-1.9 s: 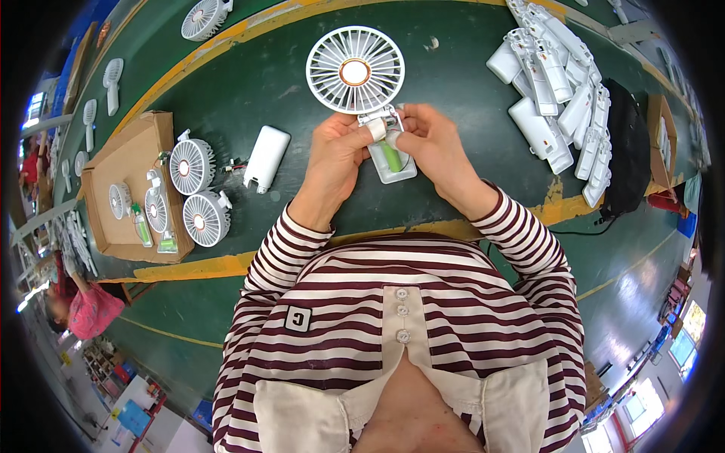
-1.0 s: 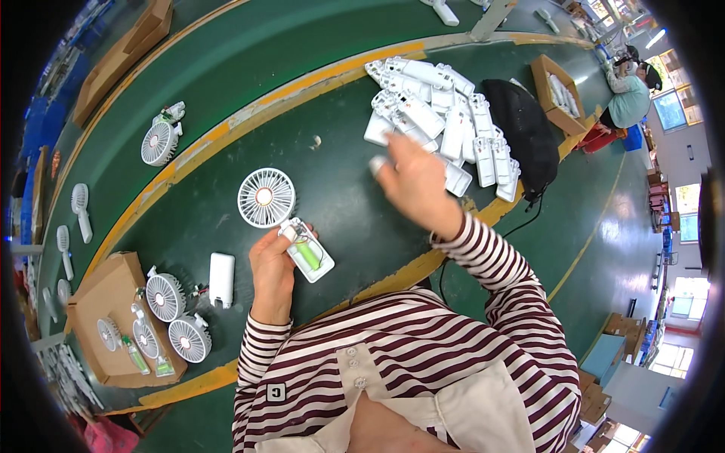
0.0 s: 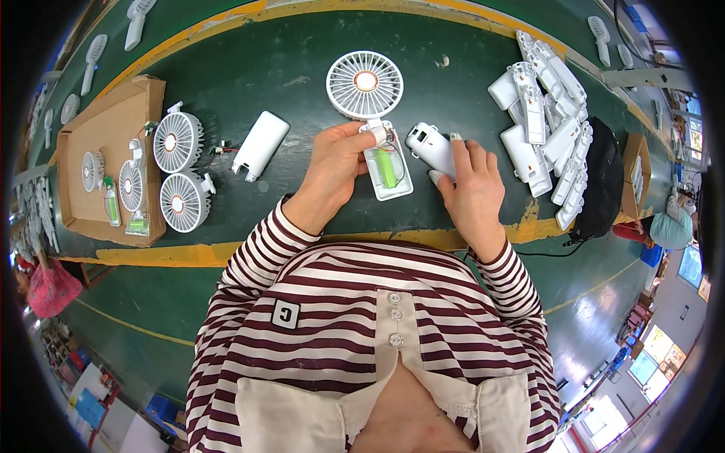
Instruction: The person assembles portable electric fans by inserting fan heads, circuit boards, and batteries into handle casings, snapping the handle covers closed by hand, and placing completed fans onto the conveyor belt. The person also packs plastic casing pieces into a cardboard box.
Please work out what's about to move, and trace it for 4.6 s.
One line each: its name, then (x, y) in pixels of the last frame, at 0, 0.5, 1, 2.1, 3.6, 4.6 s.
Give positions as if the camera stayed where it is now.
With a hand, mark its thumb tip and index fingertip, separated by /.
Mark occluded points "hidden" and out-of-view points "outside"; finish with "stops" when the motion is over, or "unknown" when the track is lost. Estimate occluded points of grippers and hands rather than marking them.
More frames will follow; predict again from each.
white handheld fan with green battery: (365, 85) (371, 84) (371, 84) (352, 70) (358, 75) (357, 76)
white plastic handle cover: (434, 149) (411, 159) (392, 153) (380, 152) (388, 152) (387, 143)
left hand: (378, 130)/(387, 129) (368, 115)/(384, 122) (364, 110)/(385, 120) (385, 128)/(396, 110) (384, 120)/(398, 113) (378, 114)/(387, 116)
right hand: (446, 174)/(458, 139) (411, 181)/(422, 143) (388, 178)/(405, 150) (369, 166)/(378, 152) (377, 163)/(385, 152) (372, 167)/(400, 146)

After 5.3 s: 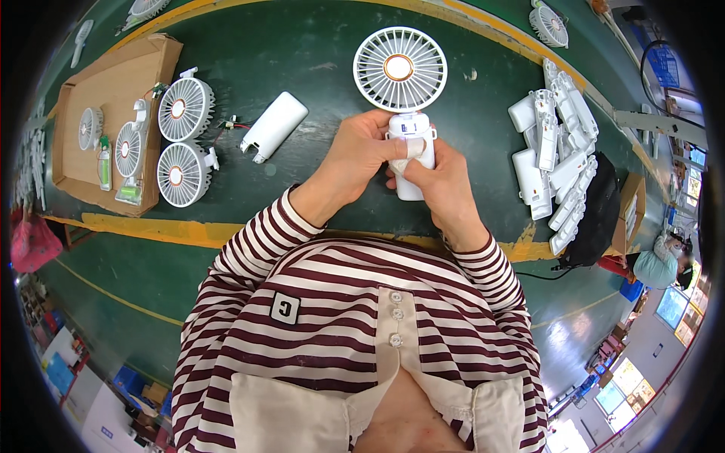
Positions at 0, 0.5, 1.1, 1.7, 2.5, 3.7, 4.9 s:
white handheld fan with green battery: (400, 70) (400, 78) outside outside outside hidden hidden
white plastic handle cover: (411, 155) (412, 162) (427, 27) outside outside hidden hidden
white handheld fan with green battery: (548, 25) (548, 25) (548, 25) (588, 74) (560, 34) (451, 170) (442, 113)
white handheld fan with green battery: (147, 7) (147, 7) (147, 7) (147, 7) outside (216, 71) (216, 71)
left hand: (416, 139)/(423, 123) (416, 151)/(419, 131) (469, 16)/(463, 1) (500, 10)/outside outside (364, 132)/(371, 92) (416, 175)/(424, 163)
right hand: (398, 160)/(397, 147) (402, 165)/(400, 151) (464, 149)/(455, 132) (591, 88)/(596, 85) (567, 37)/(582, 39) (465, 197)/(465, 168) (441, 79)/(429, 82)

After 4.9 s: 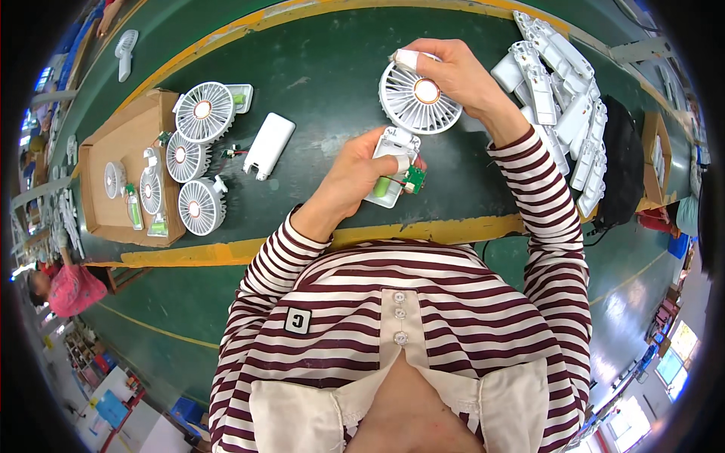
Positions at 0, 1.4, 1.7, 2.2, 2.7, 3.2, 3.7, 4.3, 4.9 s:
white handheld fan with green battery: (421, 94) (388, 86) (370, 75) (371, 80) (365, 82) stops
left hand: (405, 160)/(413, 147) (376, 131)/(395, 133) (366, 120)/(389, 118) (366, 119)/(389, 119) (365, 114)/(393, 113) (366, 114)/(391, 116) (362, 116)/(390, 113) (364, 119)/(386, 120) (384, 137)/(393, 135)
right hand: (401, 61)/(395, 67) (394, 147)/(391, 136) (400, 158)/(397, 152) (407, 143)/(400, 134) (416, 126)/(403, 117) (414, 130)/(402, 118) (415, 127)/(402, 120) (410, 140)/(403, 129) (401, 148)/(399, 136)

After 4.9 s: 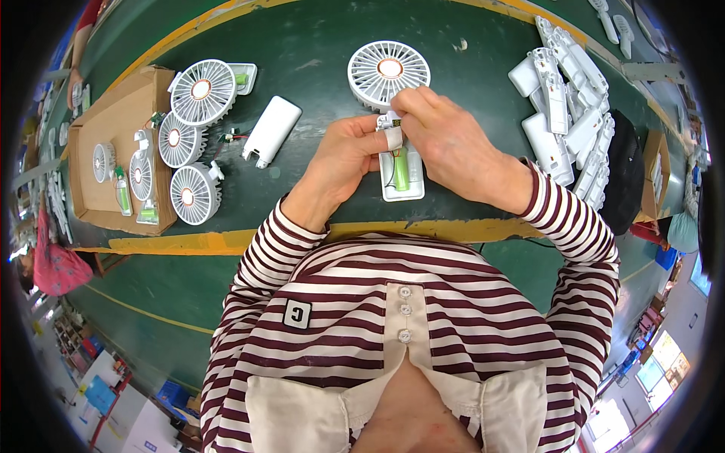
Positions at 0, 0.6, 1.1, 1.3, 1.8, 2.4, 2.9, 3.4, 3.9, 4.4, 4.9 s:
white handheld fan with green battery: (389, 75) (395, 78) (394, 78) (379, 69) (349, 63) (353, 57) (376, 71) stops
white plastic handle cover: hidden hidden hidden hidden hidden hidden hidden (568, 101) (453, 139) (435, 150) (404, 142)
left hand: (398, 130)/(406, 129) (393, 131)/(405, 130) (397, 127)/(405, 126) (389, 121)/(397, 113) (389, 112)/(390, 92) (379, 111)/(384, 97) (383, 123)/(391, 117) (386, 125)/(397, 119) (399, 123)/(405, 120) (381, 99)/(404, 112) (370, 93)/(403, 109)
right hand: (415, 144)/(414, 132) (420, 139)/(417, 130) (418, 131)/(419, 129) (416, 127)/(414, 107) (391, 133)/(413, 100) (412, 143)/(425, 94) (420, 168)/(423, 121) (553, 118)/(566, 96) (460, 165)/(471, 130) (435, 172)/(451, 128) (404, 166)/(421, 136)

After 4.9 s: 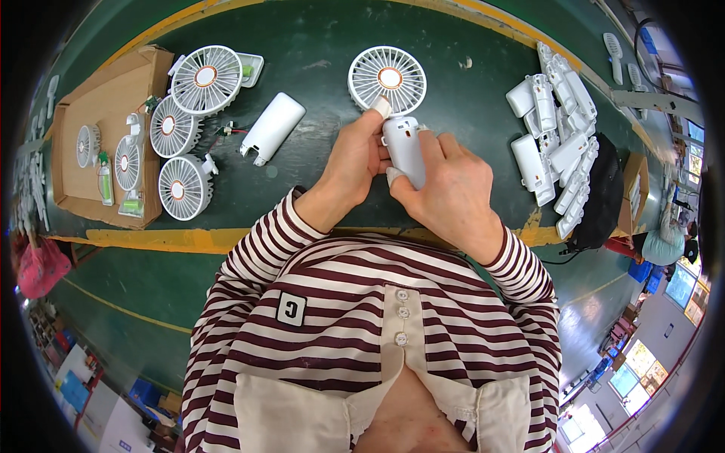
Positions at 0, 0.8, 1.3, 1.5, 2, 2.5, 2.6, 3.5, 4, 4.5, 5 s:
white handheld fan with green battery: (387, 82) (377, 76) (384, 71) (387, 74) outside outside outside (632, 71) stops
white handheld fan with green battery: (206, 79) (206, 79) (206, 79) (206, 79) (206, 79) (206, 79) (206, 79) (205, 93) (234, 91) (467, 130) (501, 122)
white plastic handle cover: (406, 152) (401, 154) (402, 157) (404, 159) (401, 74) outside outside (636, 90) stops
left hand: (377, 101)/(405, 119) (399, 126)/(404, 124) (407, 141)/(410, 120) (413, 146)/(416, 123) (388, 55)/(395, 38) outside outside (300, 155)/(289, 122) (301, 158)/(293, 125) (307, 141)/(313, 123) (346, 115)/(377, 95)
right hand: (405, 175)/(423, 147) (405, 173)/(426, 144) (397, 165)/(397, 154) (403, 166)/(403, 154) (406, 128)/(396, 114) (380, 139)/(384, 120) (392, 133)/(398, 116) (224, 97)/(219, 44) (261, 93)/(268, 47) (471, 122)/(483, 98) (504, 116)/(520, 90)

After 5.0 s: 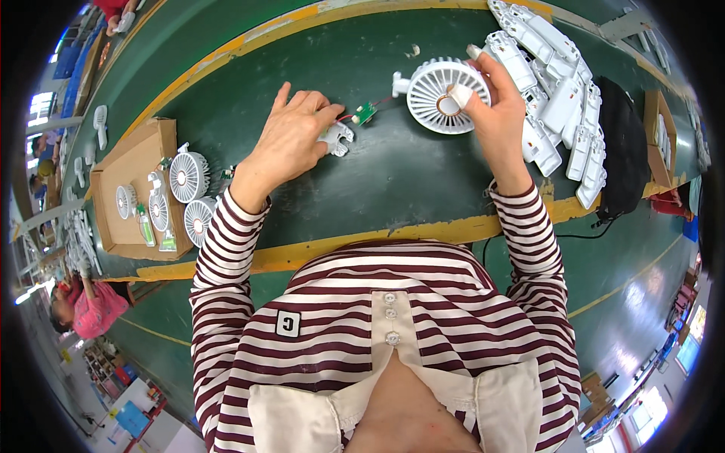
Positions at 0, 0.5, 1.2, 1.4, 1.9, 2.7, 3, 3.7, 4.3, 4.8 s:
white handheld fan with green battery: (446, 96) (438, 88) (381, 112) (367, 109) (346, 97) (355, 97) (337, 85) (339, 90) stops
left hand: (315, 137)/(337, 111) (345, 145)/(385, 148) (381, 161)/(388, 157) (369, 149)/(378, 152) (344, 135)/(365, 142) (356, 140)/(370, 144) (328, 127)/(353, 122) (338, 122)/(363, 120) (338, 124)/(366, 121) (343, 127)/(364, 127)
right hand: (453, 89)/(467, 56) (450, 55)/(443, 35) (358, 84)/(361, 89) (358, 77)/(357, 69) (368, 149)/(357, 132) (378, 142)/(370, 130) (371, 160)/(367, 152) (387, 133)/(377, 124) (385, 132)/(373, 124) (389, 141)/(372, 132)

